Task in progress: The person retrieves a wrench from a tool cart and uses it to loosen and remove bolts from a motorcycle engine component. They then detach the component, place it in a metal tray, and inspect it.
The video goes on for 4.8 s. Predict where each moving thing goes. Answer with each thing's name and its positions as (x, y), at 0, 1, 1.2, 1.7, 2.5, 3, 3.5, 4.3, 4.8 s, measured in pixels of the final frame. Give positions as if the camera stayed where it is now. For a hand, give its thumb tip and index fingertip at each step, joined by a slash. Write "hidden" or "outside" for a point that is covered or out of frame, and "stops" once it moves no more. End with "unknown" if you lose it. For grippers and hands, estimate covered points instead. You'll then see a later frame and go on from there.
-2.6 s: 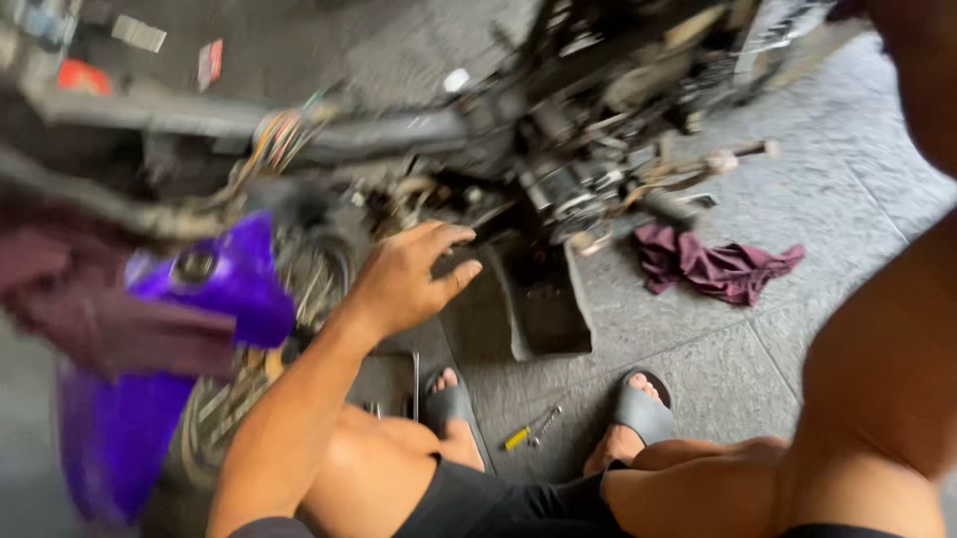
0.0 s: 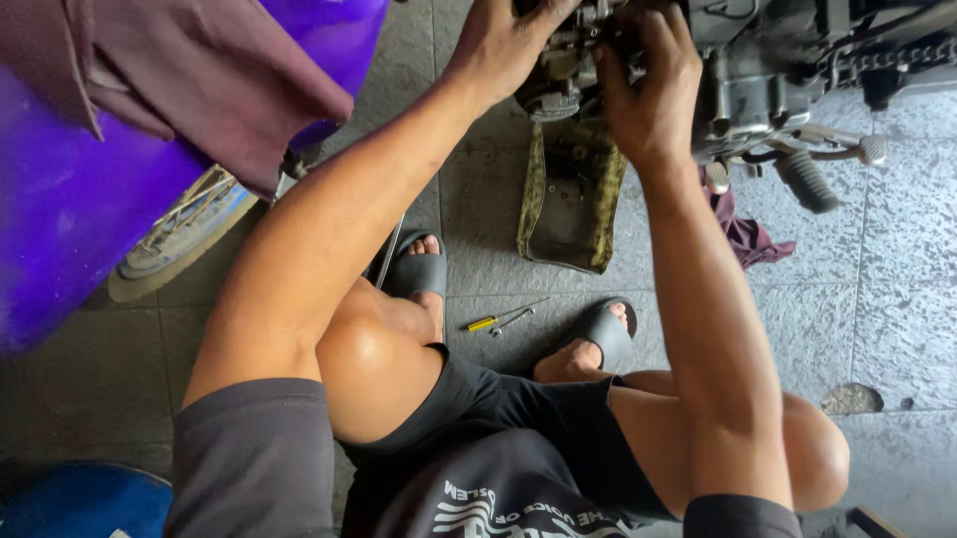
metal carburetor: (568, 21) outside outside outside outside outside outside outside outside
left hand: outside (571, 17)/outside (563, 17)/outside (559, 5)/outside (529, 2)/outside outside (502, 1)/outside outside outside
right hand: (609, 48)/(621, 27) (608, 6)/(591, 27) (593, 3)/(576, 29) (581, 1)/(560, 28) (560, 0)/(545, 15) outside/(533, 1) outside/(531, 6) outside outside

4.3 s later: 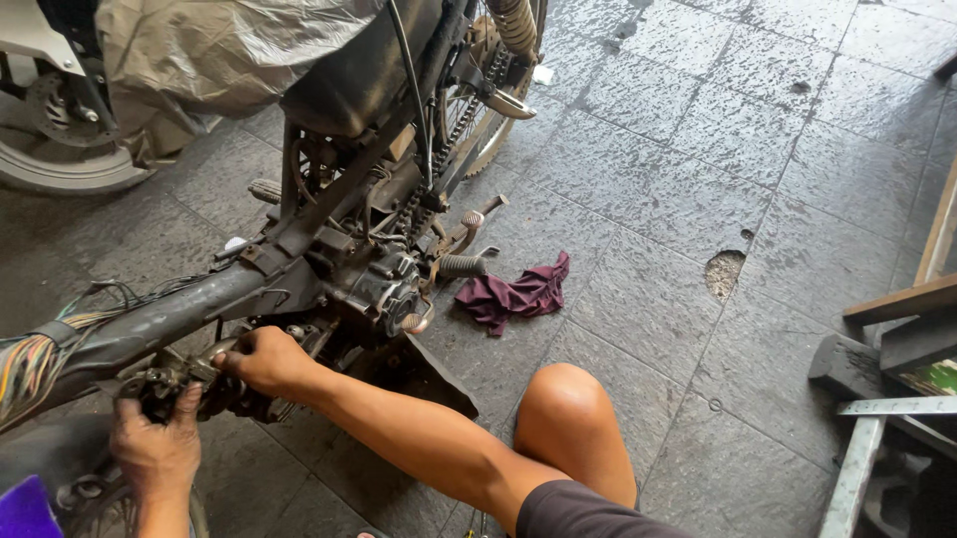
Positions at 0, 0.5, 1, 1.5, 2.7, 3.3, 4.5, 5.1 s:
metal carburetor: (162, 386) (172, 379) (175, 369) (161, 363) (182, 365) (166, 374) (158, 383) (162, 389)
left hand: (201, 383)/(155, 392) (194, 380)/(163, 375) (193, 365)/(177, 359) (191, 363)/(137, 351) (192, 361)/(182, 354) (203, 374)/(157, 366) (188, 382)/(150, 370) (175, 383)/(163, 378)
right hand: (207, 356)/(218, 356) (211, 354)/(227, 357) (219, 344)/(231, 343) (217, 335)/(237, 346) (225, 340)/(242, 347) (217, 349)/(235, 353) (205, 358)/(225, 363) (204, 359)/(228, 363)

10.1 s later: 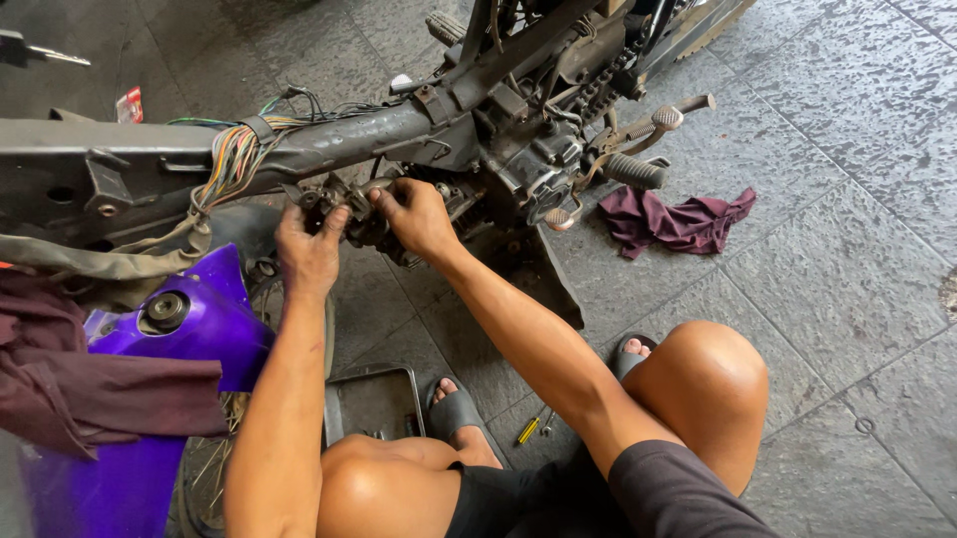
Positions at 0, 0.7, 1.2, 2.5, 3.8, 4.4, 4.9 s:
metal carburetor: (329, 205) (327, 205) (334, 207) (330, 195) (335, 196) (352, 202) (337, 194)
left hand: (346, 208)/(330, 197) (349, 209)/(323, 181) (338, 207)/(334, 198) (352, 203)/(327, 182) (360, 205)/(326, 177) (355, 202)/(366, 201) (365, 204)/(330, 178)

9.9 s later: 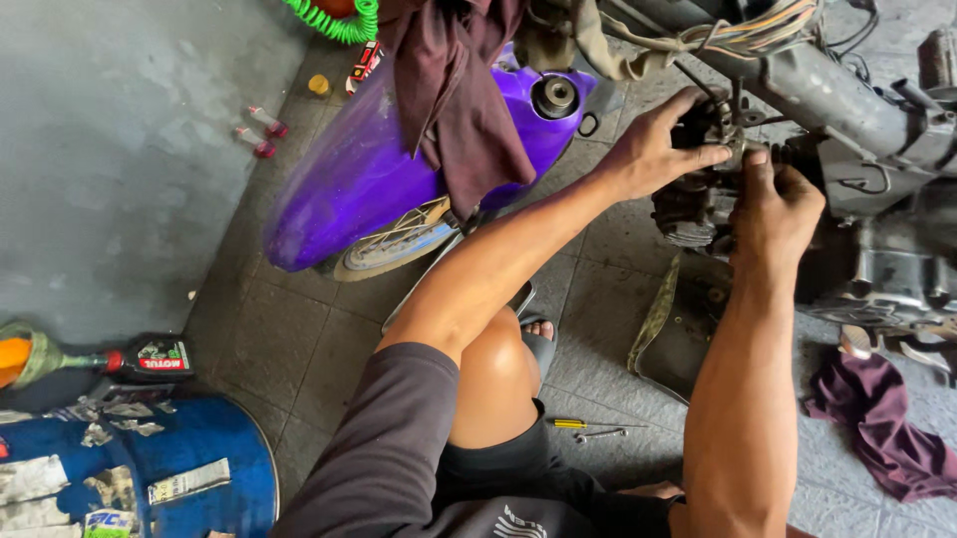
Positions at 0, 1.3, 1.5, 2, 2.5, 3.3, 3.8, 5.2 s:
metal carburetor: (713, 129) (698, 143) (699, 129) (700, 132) (700, 132) (702, 131) (701, 130) (631, 243)
left hand: (726, 158)/(709, 91) (707, 136)/(695, 142) (714, 143)/(704, 117) (716, 143)/(706, 112) (718, 144)/(710, 118) (716, 145)/(708, 118) (715, 146)/(708, 118) (628, 223)/(659, 216)
right hand: (760, 151)/(745, 177) (752, 159)/(738, 183) (752, 156)/(745, 173) (747, 160)/(745, 173) (752, 163)/(748, 174) (750, 165)/(755, 174) (748, 167)/(753, 168) (741, 291)/(738, 285)

